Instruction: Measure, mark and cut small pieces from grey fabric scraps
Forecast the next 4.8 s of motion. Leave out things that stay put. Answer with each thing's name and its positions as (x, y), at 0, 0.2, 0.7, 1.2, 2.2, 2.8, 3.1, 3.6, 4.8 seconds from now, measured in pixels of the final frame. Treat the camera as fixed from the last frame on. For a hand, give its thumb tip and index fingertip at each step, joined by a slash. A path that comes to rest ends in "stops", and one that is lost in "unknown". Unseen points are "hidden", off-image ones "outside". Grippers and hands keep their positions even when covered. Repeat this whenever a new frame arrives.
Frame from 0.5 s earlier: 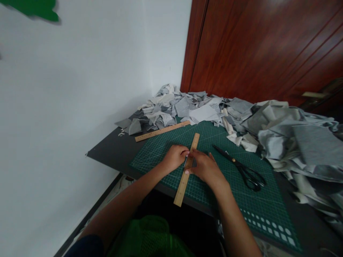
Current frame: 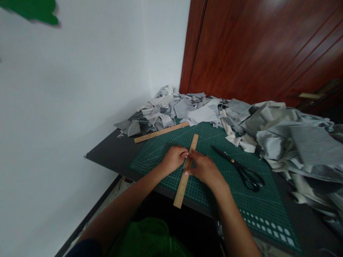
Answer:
wooden ruler: (186, 169) (186, 169) (186, 169) (186, 169) (186, 169) (186, 169) (186, 169) (186, 169) (189, 163)
pink tailor's chalk: (186, 156) (186, 157) (185, 155) (186, 156) (184, 158) (181, 168) (180, 168) (180, 157) (179, 156)
left hand: (187, 153)/(188, 159) (187, 153)/(188, 158) (186, 152)/(188, 158) (186, 153)/(187, 158) (184, 156)/(186, 161) (182, 166)/(179, 172) (181, 166)/(179, 171) (181, 154)/(182, 155) (181, 156)/(180, 159)
right hand: (187, 172)/(186, 156) (187, 172)/(186, 158) (187, 171)/(186, 158) (187, 171)/(186, 158) (186, 170)/(187, 161) (186, 171)/(188, 160) (186, 171)/(188, 160) (186, 171)/(187, 160) (178, 200)/(178, 192)

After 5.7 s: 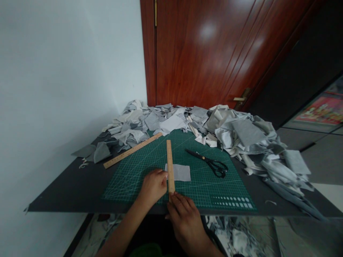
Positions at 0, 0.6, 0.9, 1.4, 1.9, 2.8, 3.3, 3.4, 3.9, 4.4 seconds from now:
wooden ruler: (170, 170) (179, 176) (178, 175) (174, 172) (177, 171) (175, 170) (172, 175) stops
left hand: (163, 177)/(168, 182) (169, 178)/(168, 180) (169, 178)/(168, 179) (170, 178)/(168, 179) (184, 202)/(180, 171) (185, 191)/(182, 178) (183, 197)/(177, 185) (185, 199)/(177, 185) (196, 222)/(180, 189) (196, 221)/(181, 187)
right hand: (168, 213)/(166, 205) (208, 186)/(199, 180) (189, 178)/(186, 176) (187, 175)/(182, 172) (178, 173)/(166, 175) (194, 173)/(189, 167) (188, 178)/(183, 174) (187, 178)/(182, 173) (187, 180)/(183, 175) (187, 180)/(183, 177)

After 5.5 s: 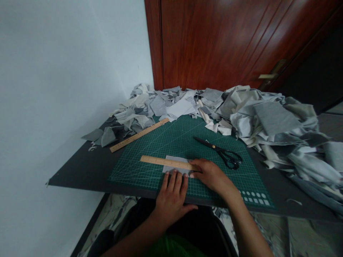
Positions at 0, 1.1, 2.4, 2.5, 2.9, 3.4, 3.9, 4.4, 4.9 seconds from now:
left hand: (198, 209)/(186, 176) (202, 218)/(186, 177) (203, 211)/(188, 173) (203, 211)/(189, 173) (203, 211)/(189, 172) (203, 212)/(190, 171) (201, 211)/(190, 170) (200, 215)/(189, 173) (199, 213)/(189, 172)
right hand: (194, 174)/(188, 164) (192, 168)/(187, 164) (194, 168)/(187, 166) (193, 168)/(188, 167) (192, 166)/(188, 170) (191, 164)/(187, 168) (191, 163)/(189, 169) (201, 167)/(197, 163) (202, 166)/(197, 165)

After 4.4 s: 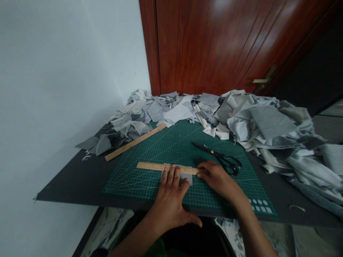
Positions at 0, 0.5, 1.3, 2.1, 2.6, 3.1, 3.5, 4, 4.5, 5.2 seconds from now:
right hand: (200, 174)/(196, 170) (201, 173)/(197, 172) (212, 176)/(211, 174) (190, 175)/(184, 175) (190, 175)/(183, 173) (190, 175)/(184, 175) (190, 175)/(184, 176) (189, 176)/(180, 172) (190, 176)/(184, 173) (190, 175)/(184, 174)

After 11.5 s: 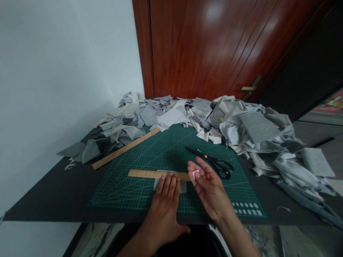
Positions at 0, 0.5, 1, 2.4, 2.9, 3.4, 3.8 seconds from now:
pink tailor's chalk: (196, 174) (181, 214) outside (159, 170) (165, 170) (180, 170) (187, 169)
left hand: (190, 229)/(183, 180) (189, 232)/(180, 180) (186, 212)/(181, 180) (193, 231)/(181, 183) (193, 230)/(181, 180) (188, 227)/(181, 179) (188, 227)/(181, 179)

